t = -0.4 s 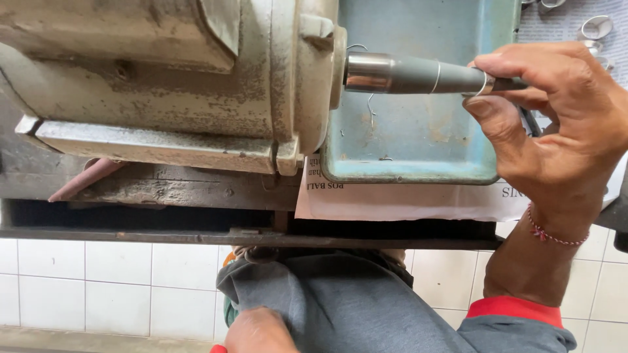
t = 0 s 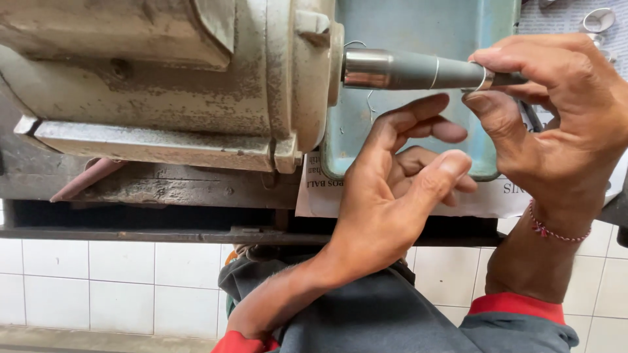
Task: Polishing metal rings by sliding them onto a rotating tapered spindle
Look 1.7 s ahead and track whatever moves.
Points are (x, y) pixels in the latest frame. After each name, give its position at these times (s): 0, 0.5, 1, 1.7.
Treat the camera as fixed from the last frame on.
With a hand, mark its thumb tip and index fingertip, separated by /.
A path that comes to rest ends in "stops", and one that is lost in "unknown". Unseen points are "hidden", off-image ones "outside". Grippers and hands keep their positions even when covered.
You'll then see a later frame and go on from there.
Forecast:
left hand: (459, 160)/(444, 104) (459, 114)/(470, 92) (458, 108)/(467, 101) (456, 108)/(466, 99)

